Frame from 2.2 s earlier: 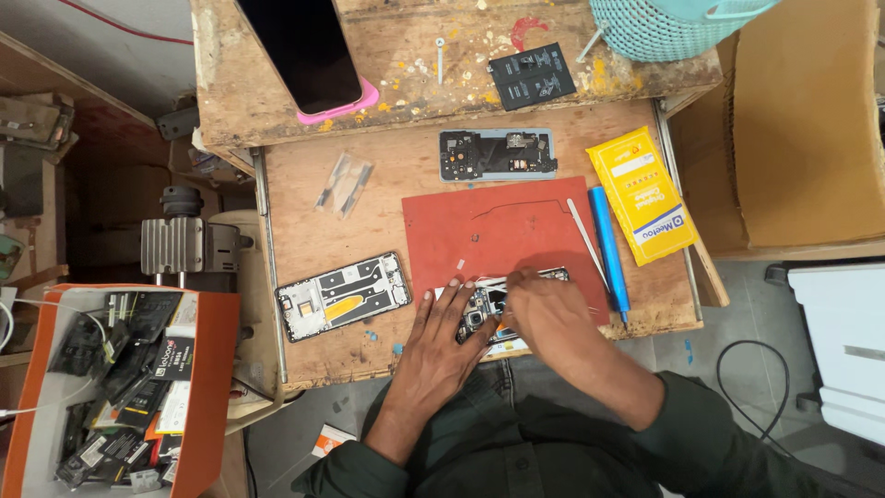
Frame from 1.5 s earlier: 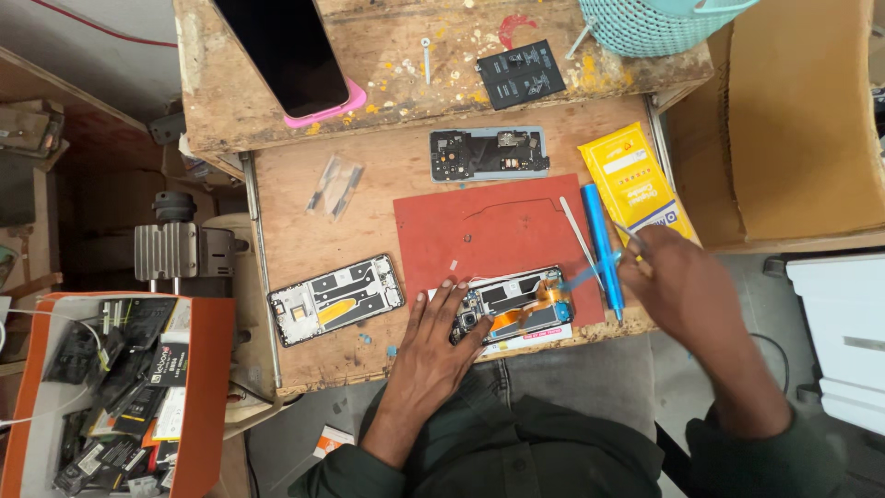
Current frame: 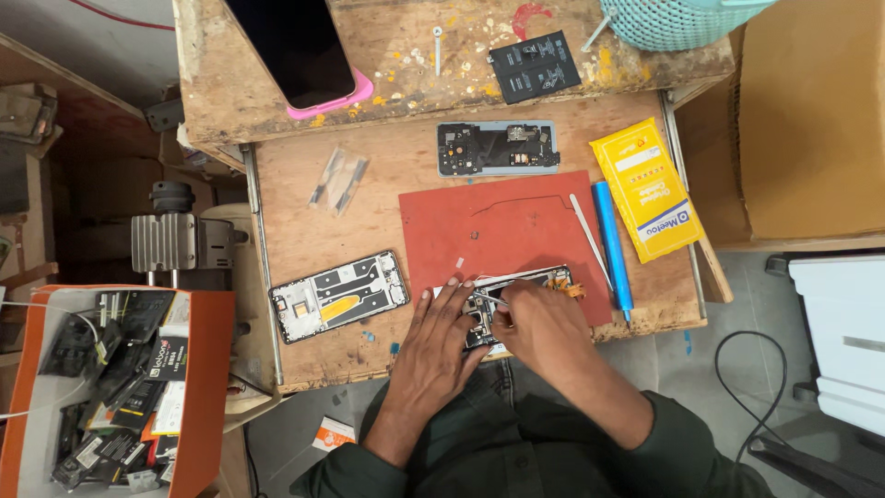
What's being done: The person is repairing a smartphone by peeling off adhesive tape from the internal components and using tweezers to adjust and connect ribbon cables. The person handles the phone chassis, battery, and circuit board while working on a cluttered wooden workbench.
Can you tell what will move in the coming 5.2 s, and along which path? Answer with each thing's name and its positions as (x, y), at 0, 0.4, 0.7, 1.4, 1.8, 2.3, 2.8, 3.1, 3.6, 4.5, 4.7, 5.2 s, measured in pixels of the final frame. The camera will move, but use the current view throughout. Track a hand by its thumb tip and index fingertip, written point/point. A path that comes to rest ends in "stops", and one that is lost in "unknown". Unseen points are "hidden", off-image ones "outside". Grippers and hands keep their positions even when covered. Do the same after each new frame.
metal tweezers: (498, 300) (504, 303) (508, 299) (515, 298) (508, 301) (499, 309) (495, 318) (494, 319) (504, 299) stops
left hand: (488, 348)/(471, 321) (488, 348)/(475, 320) (488, 350)/(481, 318) (489, 349)/(475, 305) (488, 349)/(475, 307) (488, 347)/(474, 309) (488, 348)/(472, 308) (488, 349)/(472, 307) (489, 350)/(484, 314) (486, 349)/(494, 315) stops

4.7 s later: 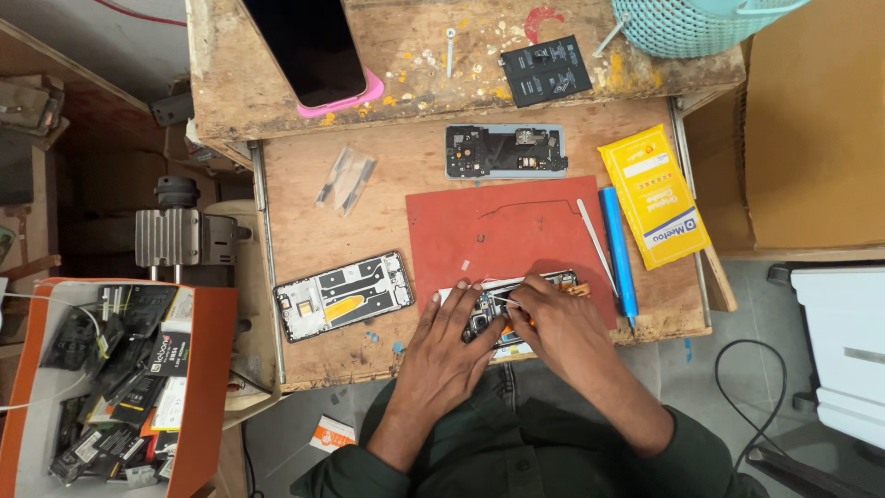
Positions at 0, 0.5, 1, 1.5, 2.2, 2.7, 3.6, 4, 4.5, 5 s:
open smartphone chassis with orange ribbon cables: (512, 307) (511, 307) (511, 306) (510, 307) (527, 305) (533, 305) (528, 314) (518, 318) stops
metal tweezers: (512, 303) (512, 301) (512, 299) (511, 299) (638, 326) (575, 377) (543, 369) (535, 371) (525, 365) (518, 367)
blue adhesive film strip: hidden hidden hidden hidden hidden hidden (532, 333) (458, 356) (355, 389) (361, 384)
left hand: (492, 349)/(500, 317) (491, 350)/(499, 317) (492, 347)/(501, 317) (492, 350)/(497, 315) (491, 329)/(498, 319) (496, 330)/(506, 308) (493, 316)/(502, 298) (430, 307)/(431, 298) (378, 384)/(359, 357) (473, 365)/(458, 298)
right hand: (513, 313)/(519, 307) (516, 313)/(521, 303) (517, 312)/(523, 302) (515, 308)/(521, 298) (613, 325)/(610, 313) (560, 380)/(551, 353) (538, 370)/(524, 325) (539, 377)/(523, 333) (516, 376)/(516, 316) (511, 373)/(509, 321)

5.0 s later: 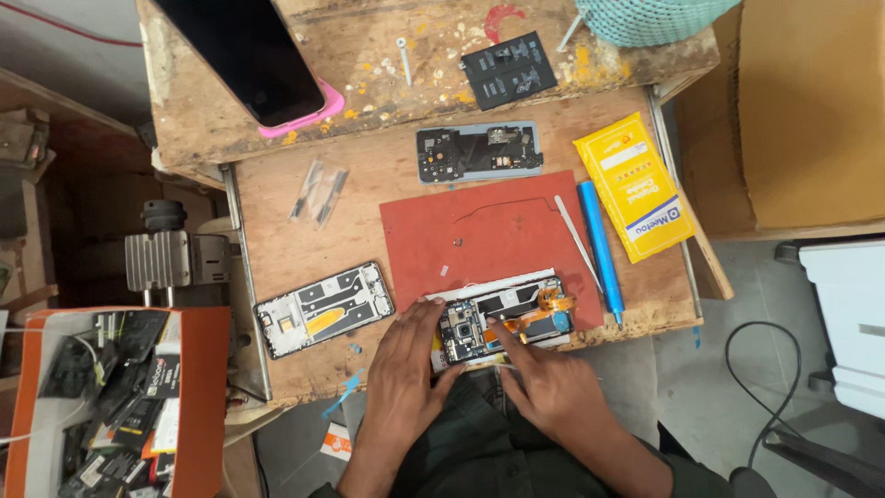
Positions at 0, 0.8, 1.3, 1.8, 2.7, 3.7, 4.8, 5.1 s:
metal tweezers: (505, 367) (545, 374) (639, 340) (577, 375) (555, 370) (539, 399) (539, 361) (526, 358)
left hand: (459, 366)/(437, 301) (458, 365)/(437, 302) (492, 364)/(476, 305) (485, 359)/(468, 293) (486, 359)/(465, 292) (486, 360)/(485, 338) (474, 356)/(500, 339) (472, 356)/(502, 335)
right hand: (499, 373)/(493, 321) (529, 373)/(545, 373) (648, 333)/(647, 342) (549, 373)/(553, 358) (525, 361)/(532, 350) (517, 381)/(527, 370) (533, 364)/(537, 349) (518, 351)/(518, 329)

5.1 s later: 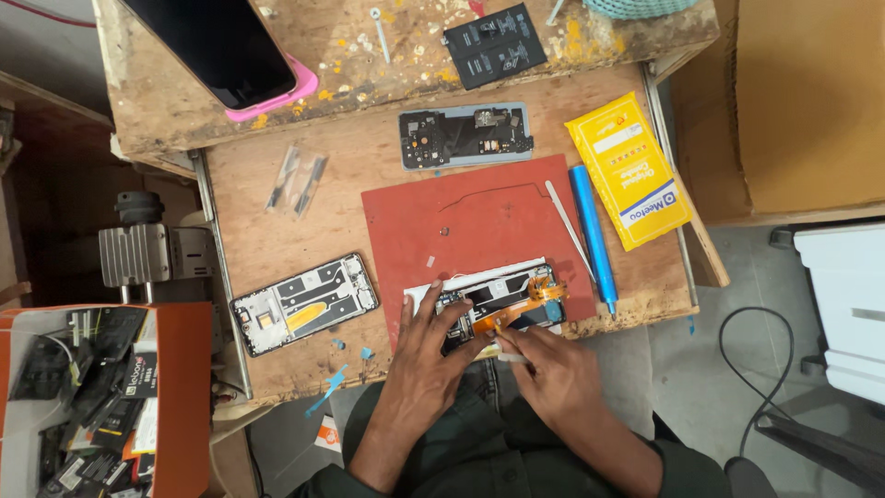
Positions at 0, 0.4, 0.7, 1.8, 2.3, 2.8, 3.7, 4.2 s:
open smartphone chassis with orange ribbon cables: (498, 306) (500, 306) (501, 307) (505, 310) (498, 320) (486, 309) (484, 318) (486, 317)
metal tweezers: (514, 358) (582, 356) (699, 344) (804, 347) (630, 243) (616, 263) stops
blue adhesive film strip: (503, 332) (544, 334) (639, 308) hidden hidden hidden hidden hidden
left hand: (460, 356)/(490, 335) (469, 352)/(484, 322) (469, 354)/(480, 316) (506, 352)/(501, 312) (457, 367)/(445, 326) (463, 399)/(454, 340) (462, 397)/(465, 346) (455, 391)/(464, 344)
right hand: (506, 351)/(507, 328) (562, 348)/(567, 334) (668, 325)/(674, 314) (780, 358)/(783, 311) (638, 260)/(630, 234) (515, 343)/(511, 334) (488, 345)/(479, 336) (492, 348)/(484, 340)

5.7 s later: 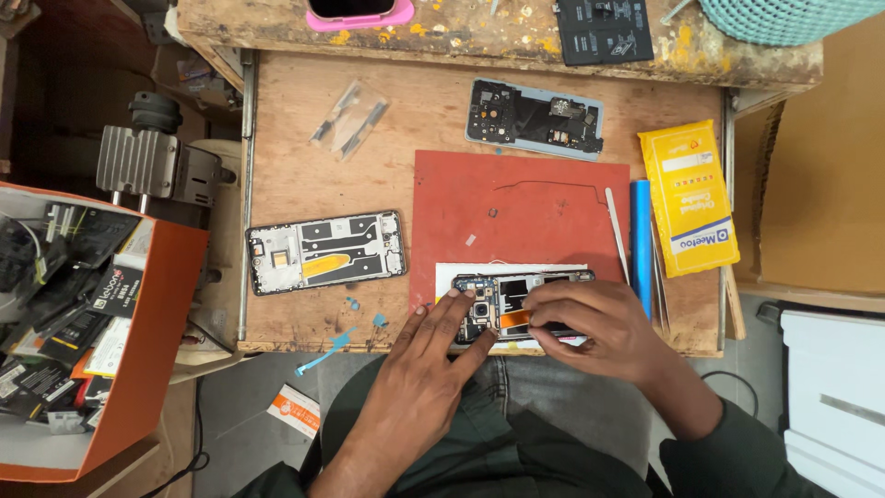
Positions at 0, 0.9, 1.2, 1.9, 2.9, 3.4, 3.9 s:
left hand: (455, 379)/(491, 332) (452, 378)/(490, 333) (451, 380)/(489, 331) (458, 376)/(497, 322) (464, 374)/(494, 317) (484, 367)/(483, 319) (473, 378)/(484, 328)
right hand: (531, 330)/(541, 319) (536, 336)/(518, 314) (531, 335)/(517, 318) (540, 341)/(519, 322) (544, 340)/(514, 316) (534, 343)/(513, 322) (549, 345)/(531, 316)

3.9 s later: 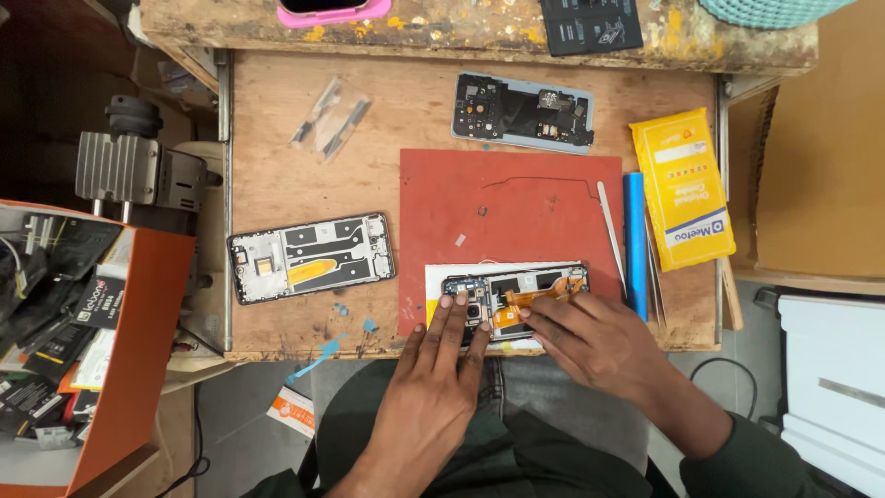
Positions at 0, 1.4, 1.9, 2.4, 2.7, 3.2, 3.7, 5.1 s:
left hand: (469, 376)/(479, 325) (493, 319)/(503, 299) (502, 305)/(502, 297) (526, 301)/(530, 285) (496, 321)/(483, 302) (482, 353)/(488, 309) (486, 351)/(498, 315) (481, 350)/(507, 312)
right hand: (546, 340)/(527, 310) (568, 318)/(558, 301) (587, 322)/(576, 300) (578, 326)/(566, 302) (547, 340)/(533, 315) (531, 330)/(518, 312) (534, 341)/(519, 317) (579, 328)/(577, 310)

